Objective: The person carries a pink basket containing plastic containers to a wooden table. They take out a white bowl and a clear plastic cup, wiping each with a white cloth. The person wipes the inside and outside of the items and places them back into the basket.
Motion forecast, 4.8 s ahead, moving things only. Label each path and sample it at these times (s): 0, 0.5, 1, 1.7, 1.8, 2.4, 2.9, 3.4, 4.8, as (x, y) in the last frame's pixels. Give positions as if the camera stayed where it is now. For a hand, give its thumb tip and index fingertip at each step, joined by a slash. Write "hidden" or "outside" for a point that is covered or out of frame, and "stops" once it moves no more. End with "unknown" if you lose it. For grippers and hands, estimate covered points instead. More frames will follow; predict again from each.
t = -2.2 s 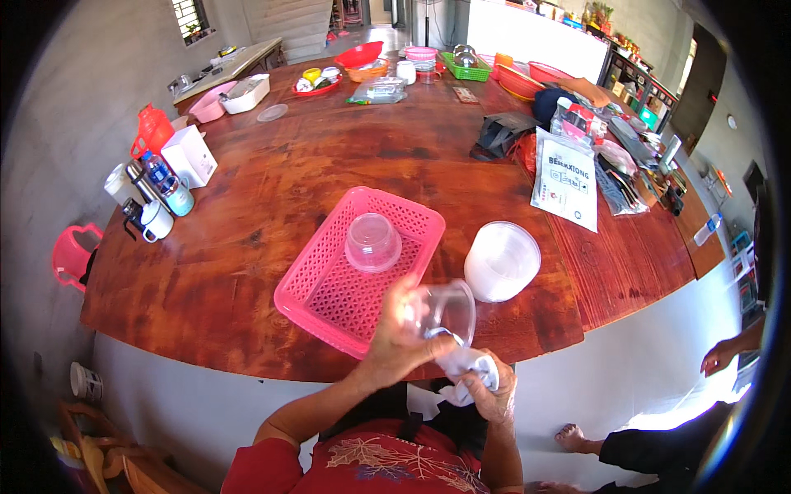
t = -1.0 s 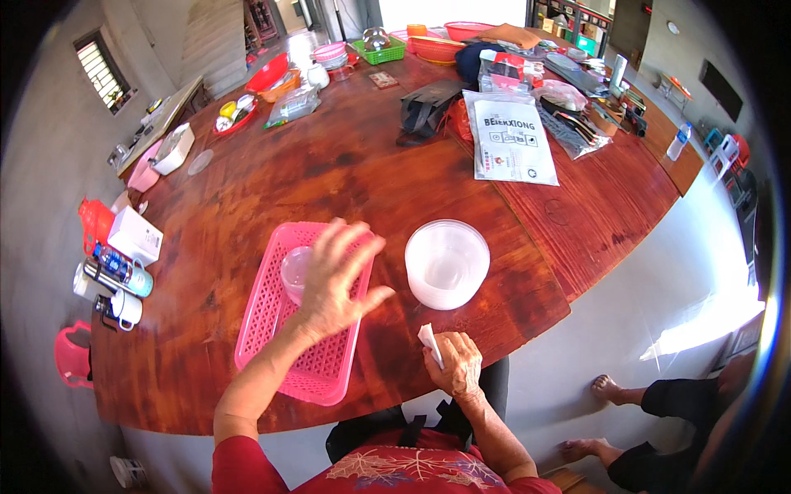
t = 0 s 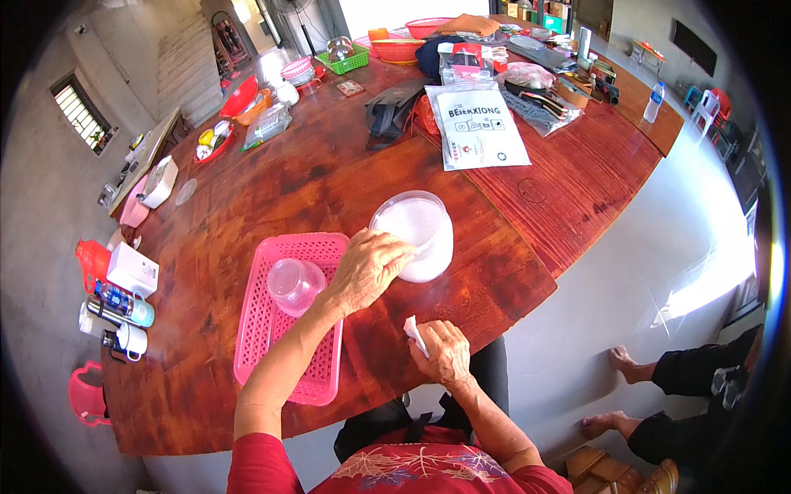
white cloth: (415, 335) (431, 326) (413, 333) (431, 324) (422, 327) (426, 332) (447, 344) (414, 377) (424, 334)
clear plastic cup: (409, 227) (352, 264) (412, 356) (418, 356) (414, 355) (404, 353) (415, 376) (408, 388) (386, 358)
left hand: (410, 261)/(409, 251) (350, 298)/(367, 286) (404, 369)/(414, 357) (419, 384)/(430, 366) (416, 377)/(424, 359) (394, 368)/(410, 346) (402, 404)/(419, 390) (417, 408)/(423, 382) (381, 382)/(379, 363)
right hand: (414, 342)/(419, 332) (428, 333)/(427, 324) (412, 351)/(409, 321) (427, 329)/(422, 311) (421, 342)/(416, 319) (427, 355)/(427, 325) (447, 353)/(425, 328) (415, 390)/(403, 369) (428, 349)/(426, 319)

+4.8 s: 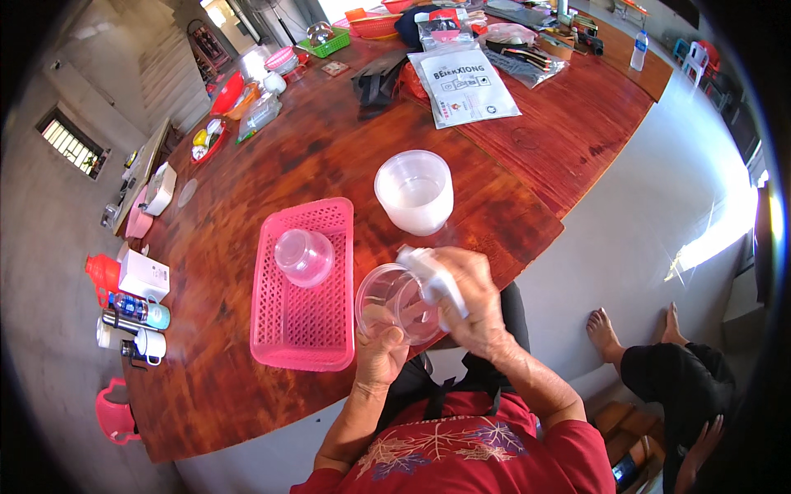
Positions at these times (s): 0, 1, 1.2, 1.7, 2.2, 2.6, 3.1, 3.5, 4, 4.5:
white cloth: (433, 278) (406, 326) (415, 301) (448, 290) (427, 280) (405, 315) (434, 287) (416, 311) (428, 311) (449, 342)
clear plastic cup: (397, 305) (406, 297) (413, 323) (416, 327) (392, 305) (395, 290) (405, 305) (407, 291) (419, 329) (400, 305)
left hand: (395, 333)/(391, 315) (425, 331)/(421, 303) (434, 351)/(429, 327) (412, 369)/(409, 351) (344, 323)/(366, 294) (355, 300)/(373, 285) (407, 319)/(405, 302) (377, 299)/(399, 284) (416, 333)/(438, 322) (344, 316)/(376, 300)
right hand: (439, 294)/(433, 261) (425, 344)/(406, 316) (423, 318)/(410, 289) (449, 291)/(431, 283) (435, 299)/(417, 257) (413, 352)/(394, 331) (437, 292)/(427, 256) (422, 352)/(403, 332) (424, 301)/(414, 286) (454, 304)/(441, 301)

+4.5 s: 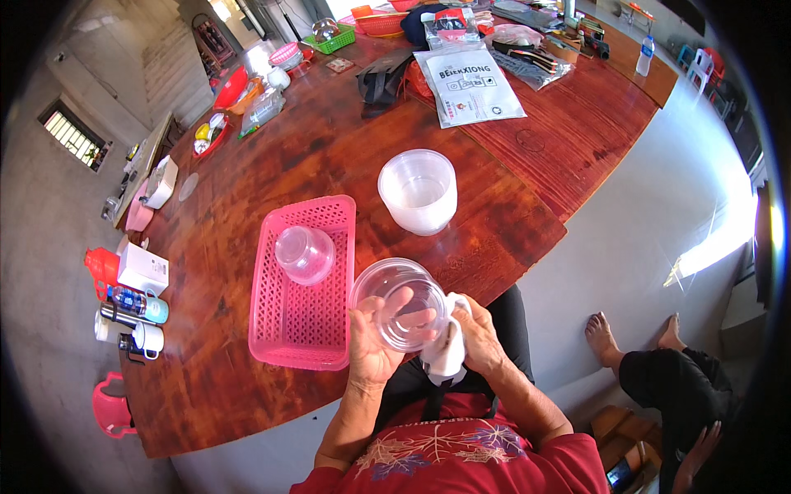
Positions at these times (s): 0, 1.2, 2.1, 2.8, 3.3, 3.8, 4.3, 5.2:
white cloth: (449, 343) (439, 356) (394, 325) (391, 336) (408, 347) (410, 363) (404, 315) (426, 358)
clear plastic cup: (400, 305) (409, 316) (413, 322) (412, 325) (412, 327) (414, 330) (413, 326) (412, 322)
left hand: (343, 315)/(377, 300) (368, 303)/(403, 285) (368, 301)/(403, 286) (365, 301)/(411, 286) (367, 306)/(408, 285) (373, 308)/(409, 288) (377, 303)/(409, 288) (402, 331)/(384, 278)
right hand: (455, 305)/(441, 302) (444, 354)/(425, 338) (412, 356)/(392, 331) (397, 356)/(384, 327) (408, 362)/(395, 341) (417, 375)/(399, 362) (428, 333)/(409, 308) (425, 375)/(421, 351)

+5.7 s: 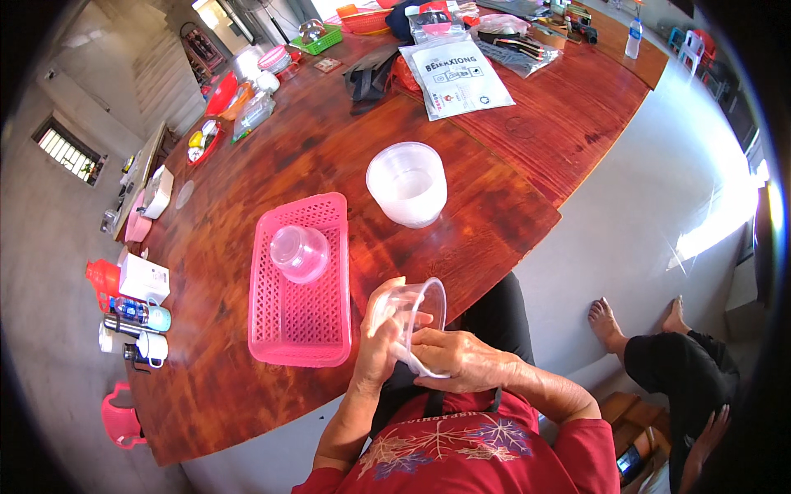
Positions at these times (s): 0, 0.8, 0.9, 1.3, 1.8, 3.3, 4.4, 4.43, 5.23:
white cloth: (414, 359) (415, 374) (413, 373) (402, 326) (395, 288) (434, 296) (425, 343) (426, 340) (441, 273)
clear plastic cup: (412, 321) (406, 323) (409, 323) (406, 323) (418, 333) (401, 307) (408, 312) (405, 311) (279, 240)
left hand: (390, 320)/(400, 279) (368, 343)/(392, 277) (354, 327)/(394, 279) (370, 317)/(396, 281) (382, 307)/(402, 281) (379, 323)/(377, 270) (417, 330)/(392, 273) (412, 328)/(390, 271) (299, 240)/(258, 220)
right hand: (418, 376)/(409, 359) (427, 379)/(402, 369) (426, 374)/(398, 363) (424, 354)/(414, 338) (408, 326)/(392, 279) (433, 307)/(437, 271) (446, 357)/(409, 345) (445, 353)/(410, 338) (452, 290)/(440, 266)

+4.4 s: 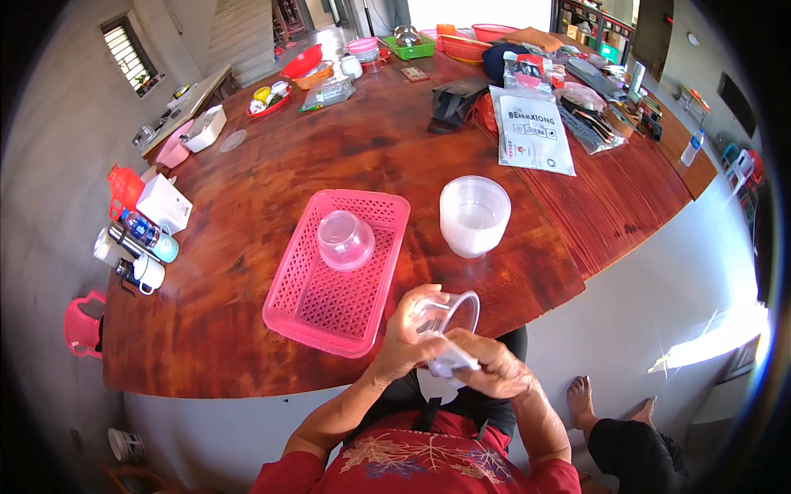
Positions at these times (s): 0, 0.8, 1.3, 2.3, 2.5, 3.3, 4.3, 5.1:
white cloth: (450, 358) (470, 304) (468, 302) (462, 300) (462, 300) (461, 298) (444, 307) (441, 323)
clear plastic cup: (445, 326) (343, 220) (353, 236) stops
clear plastic cup: (475, 211) (475, 211) (475, 211) (469, 203) (459, 186) (452, 286) (440, 325) (435, 327)
left hand: (444, 343)/(435, 287) (356, 227)/(325, 194) (367, 240)/(345, 200) (465, 236)/(461, 227) (459, 219)/(461, 213) (443, 319)/(446, 314) (450, 341)/(452, 312) (447, 360)/(453, 335)
right hand: (461, 375)/(438, 352) (474, 322)/(472, 297) (470, 318)/(472, 297) (460, 317)/(466, 297) (459, 317)/(467, 297) (451, 317)/(461, 286) (441, 323)/(444, 296) (444, 348)/(445, 319)

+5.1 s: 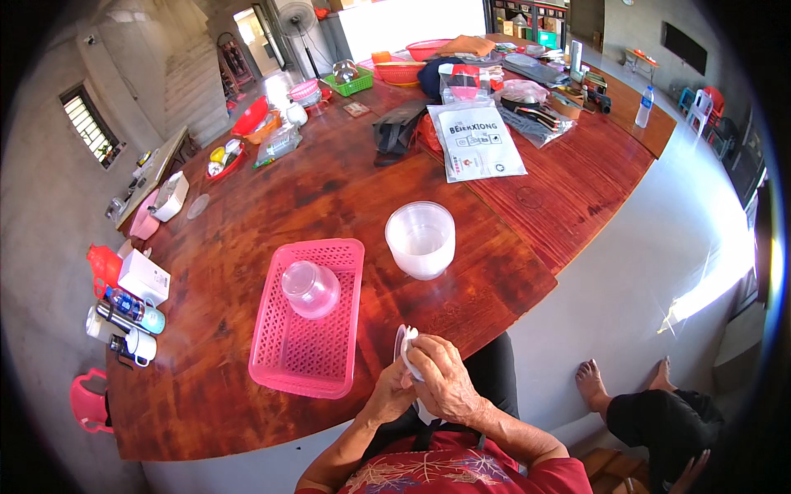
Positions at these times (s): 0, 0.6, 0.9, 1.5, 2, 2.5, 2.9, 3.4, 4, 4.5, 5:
white cloth: (410, 352) (400, 351) (416, 332) (417, 340) (405, 335) (444, 334) (425, 351) (429, 331) (426, 336) (413, 343) (432, 342)
clear plastic cup: (409, 356) (408, 339) (414, 351) (417, 361) (407, 358) (413, 361) (401, 331) (402, 334) (396, 336) (415, 358) (399, 324)
left hand: (428, 384)/(428, 360) (430, 367)/(423, 330) (430, 385)/(436, 363) (440, 388)/(439, 357) (432, 374)/(431, 361) (416, 403)/(408, 390) (396, 359)/(393, 337) (414, 356)/(406, 351) (400, 352)/(398, 339) (395, 359)/(422, 348) (362, 326)/(386, 314)
right hand: (420, 375)/(412, 348) (411, 376)/(406, 353) (421, 347)/(416, 326) (423, 357)/(421, 336) (411, 364)/(410, 341) (442, 313)/(427, 316) (437, 356)/(439, 329) (429, 349)/(438, 314) (432, 359)/(428, 329) (423, 355)/(415, 334) (430, 352)/(442, 315)

